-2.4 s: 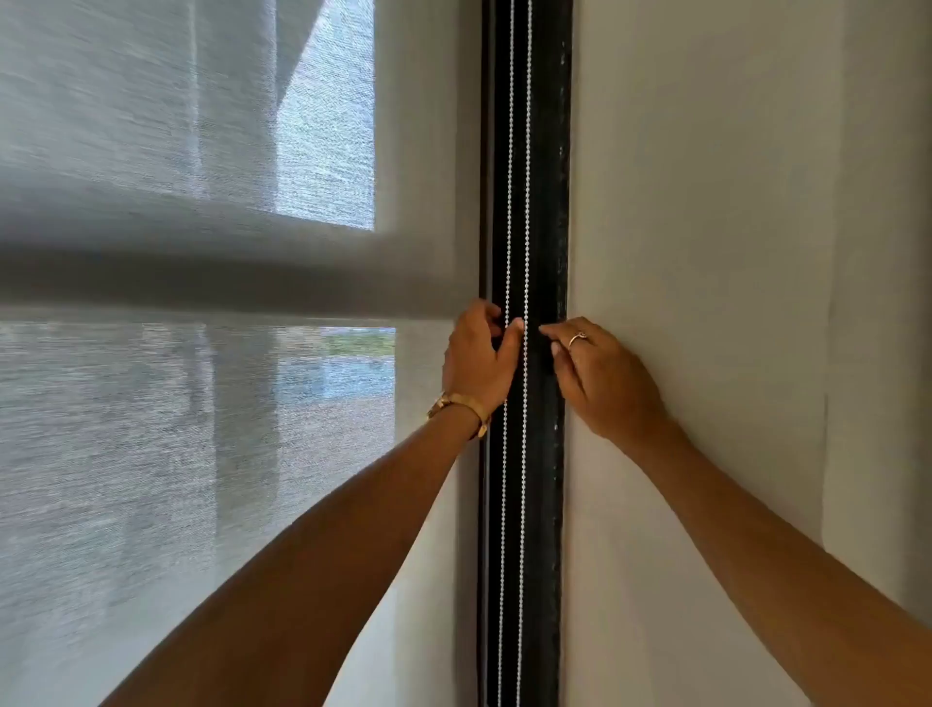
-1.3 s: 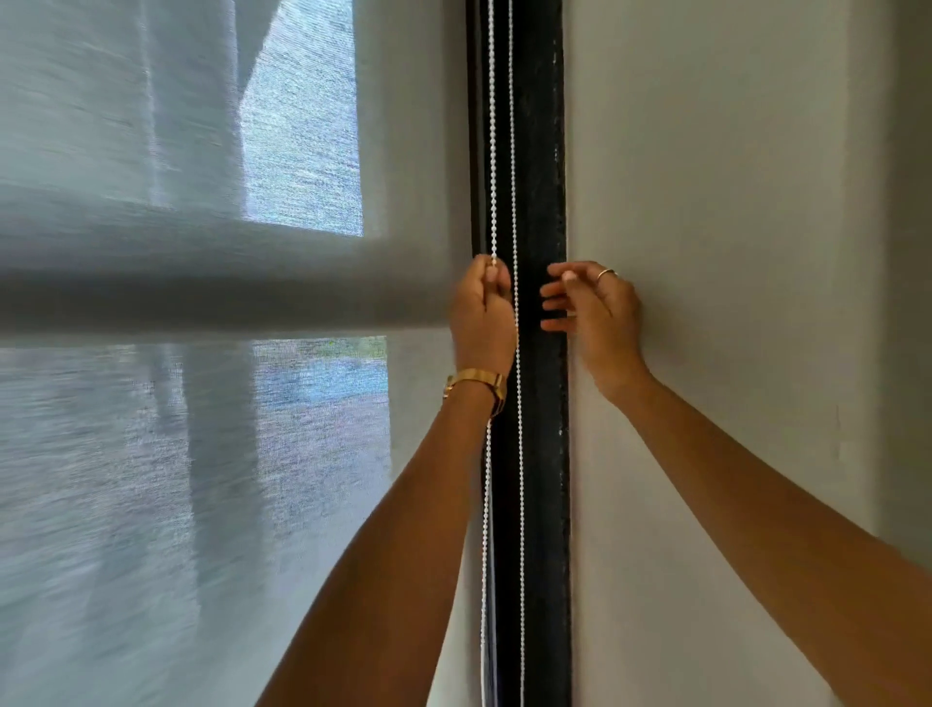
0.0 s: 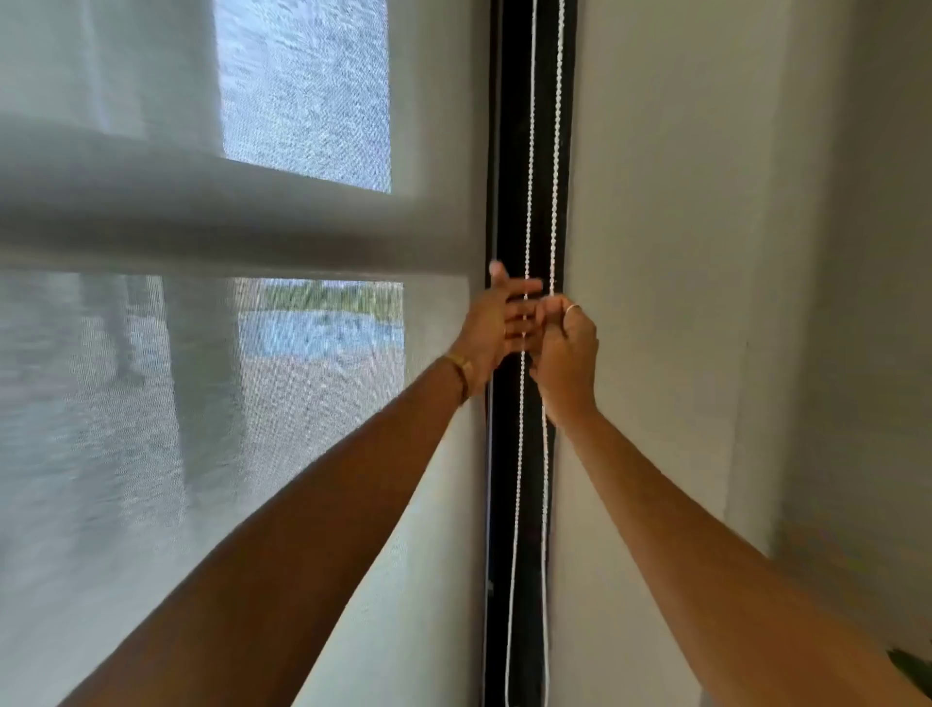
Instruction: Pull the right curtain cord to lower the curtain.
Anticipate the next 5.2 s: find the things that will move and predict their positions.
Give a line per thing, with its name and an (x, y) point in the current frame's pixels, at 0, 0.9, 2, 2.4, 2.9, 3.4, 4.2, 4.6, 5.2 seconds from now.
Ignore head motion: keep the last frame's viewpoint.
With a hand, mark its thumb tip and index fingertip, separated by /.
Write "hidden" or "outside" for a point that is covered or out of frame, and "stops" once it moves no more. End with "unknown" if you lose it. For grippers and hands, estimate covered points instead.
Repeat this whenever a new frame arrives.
white beaded cord loop: (536, 350) (509, 355) (524, 364) (530, 365) (539, 375) (524, 366) (517, 370) (517, 357) (520, 347)
gray roller blind: (245, 350) (229, 369) (231, 367) (222, 359) (221, 358) (214, 336) (233, 311) (233, 263) (234, 230)
left hand: (499, 265)/(544, 288) (486, 289)/(505, 286) (485, 409)/(506, 404) (515, 233)/(543, 247) (524, 209)/(559, 207) (522, 364)/(546, 369) (494, 469)/(516, 462) (503, 271)/(525, 277) (496, 314)/(517, 316)
right hand: (552, 311)/(533, 326) (549, 371)/(497, 383) (526, 364)/(520, 361) (519, 435)/(503, 448) (522, 468)/(495, 472) (556, 318)/(524, 316) (527, 339)/(517, 336) (506, 442)/(500, 449) (510, 475)/(486, 473)

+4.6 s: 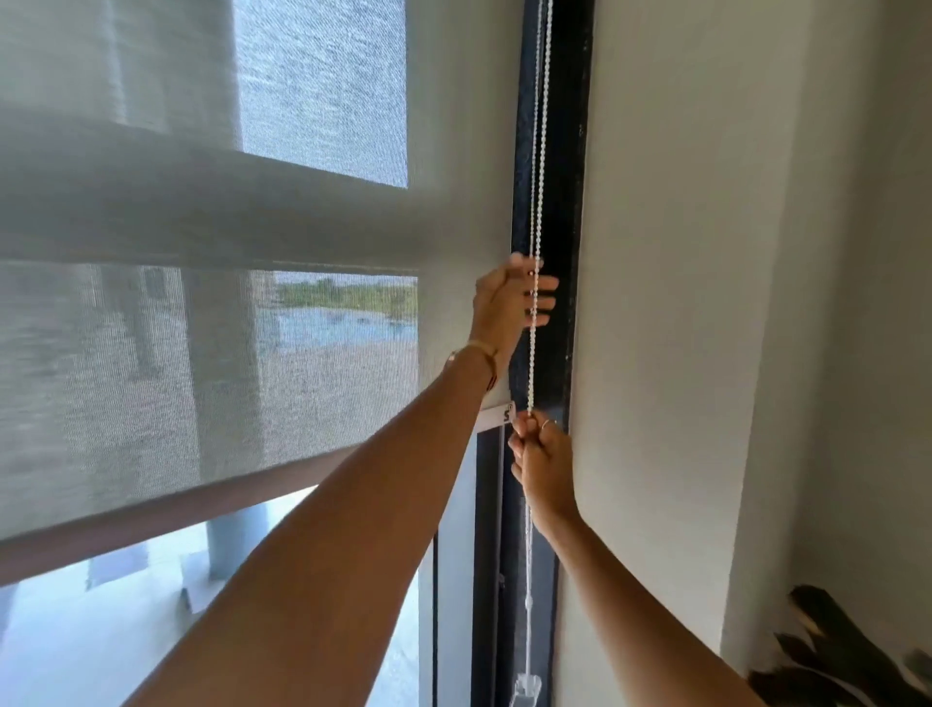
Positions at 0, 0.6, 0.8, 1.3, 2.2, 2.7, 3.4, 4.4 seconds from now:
white beaded cord loop: (532, 350) (533, 338) (519, 342) (502, 342) (532, 345) (561, 342) (579, 341) (518, 350)
gray roller blind: (255, 255) (257, 222) (245, 215) (246, 167) (238, 139) (215, 106) (234, 96) (217, 85)
left hand: (519, 263)/(541, 269) (511, 306)/(533, 307) (493, 348)/(510, 340) (488, 443)/(495, 450) (520, 425)/(539, 423) (500, 238)/(534, 246) (562, 242)/(605, 249) (508, 300)/(534, 294)
right hand: (520, 434)/(514, 440) (524, 467)/(500, 465) (541, 399)/(518, 403) (520, 245)/(495, 243) (547, 297)/(550, 272) (544, 348)/(551, 336) (574, 399)/(559, 380) (527, 410)/(508, 424)

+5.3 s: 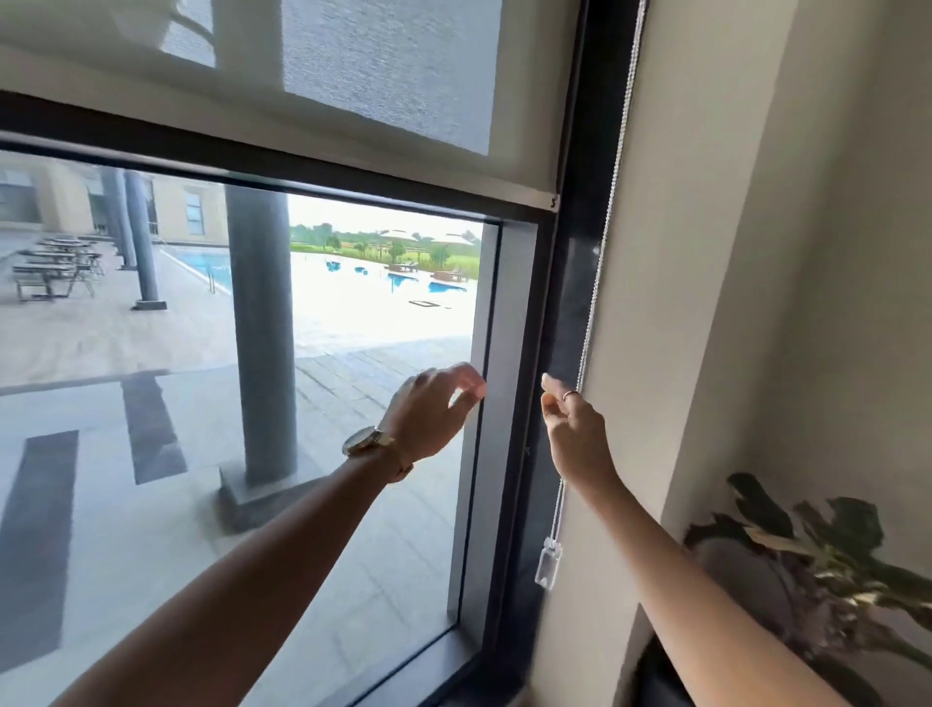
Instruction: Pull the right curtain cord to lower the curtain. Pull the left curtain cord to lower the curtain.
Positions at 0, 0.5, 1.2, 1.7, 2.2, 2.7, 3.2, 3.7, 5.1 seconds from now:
left hand: (478, 386)/(481, 389) outside unknown
right hand: (548, 408)/(540, 379) outside unknown

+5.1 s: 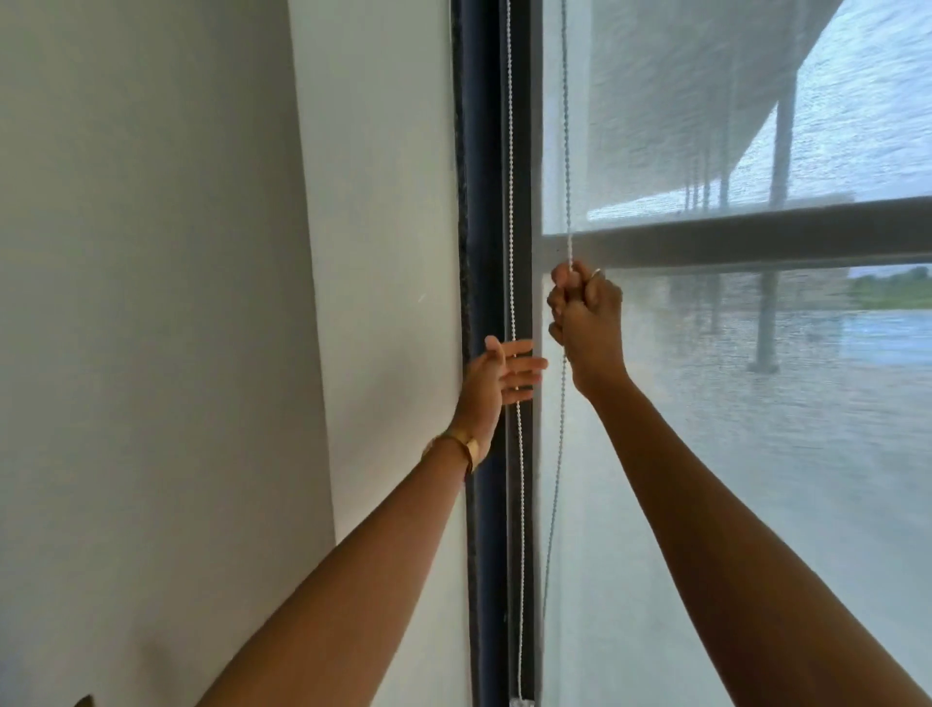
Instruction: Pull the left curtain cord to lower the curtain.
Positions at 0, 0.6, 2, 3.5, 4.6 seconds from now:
white beaded cord loop: (539, 350) (518, 344) (491, 367) (512, 360) (516, 374)
gray roller blind: (735, 350) (759, 347) (699, 362) (691, 302) (713, 251)
left hand: (493, 336)/(535, 345) (499, 204)/(520, 202) (460, 410)/(494, 412) (497, 461)/(516, 470) (505, 271)/(526, 274)
right hand: (568, 291)/(550, 297) (515, 445)/(492, 461) (496, 325)/(479, 329) (506, 278)/(484, 278) (529, 518)/(519, 505)

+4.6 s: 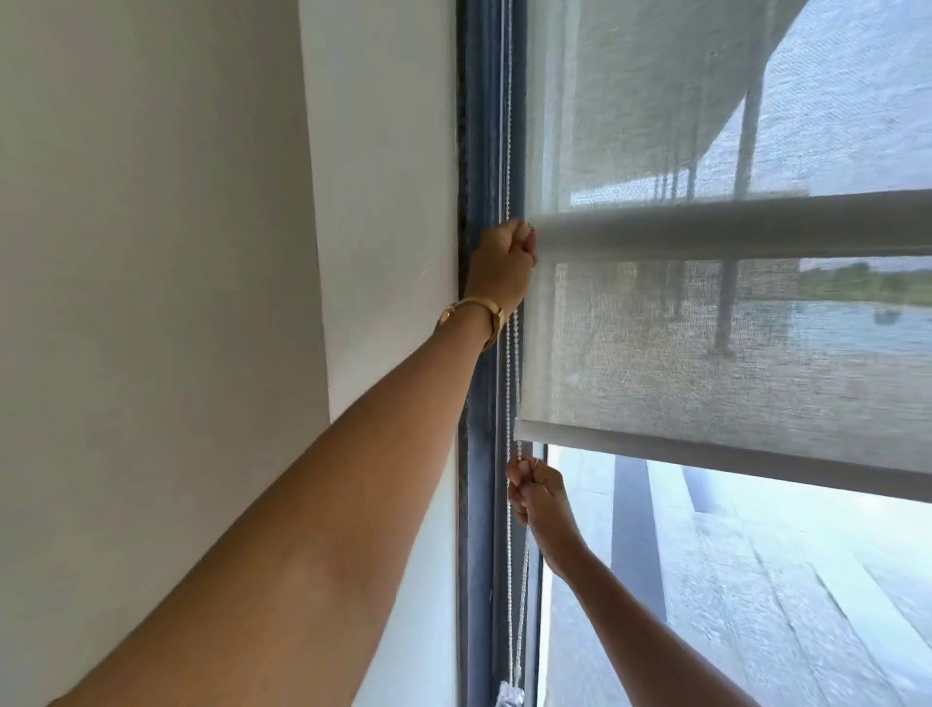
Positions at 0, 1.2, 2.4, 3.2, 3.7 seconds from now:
white beaded cord loop: (513, 357) (523, 357) (534, 312) (508, 306) (496, 325)
gray roller blind: (728, 236) (749, 155) (791, 67) (773, 52) (777, 64)
left hand: (511, 250)/(535, 254) (498, 491)/(518, 499) (519, 224)/(537, 223) (495, 258)/(515, 259) (494, 254)/(517, 259)
right hand: (527, 501)/(519, 489) (536, 321)/(518, 302) (530, 443)/(519, 427) (516, 472)/(502, 447) (515, 450)/(498, 444)

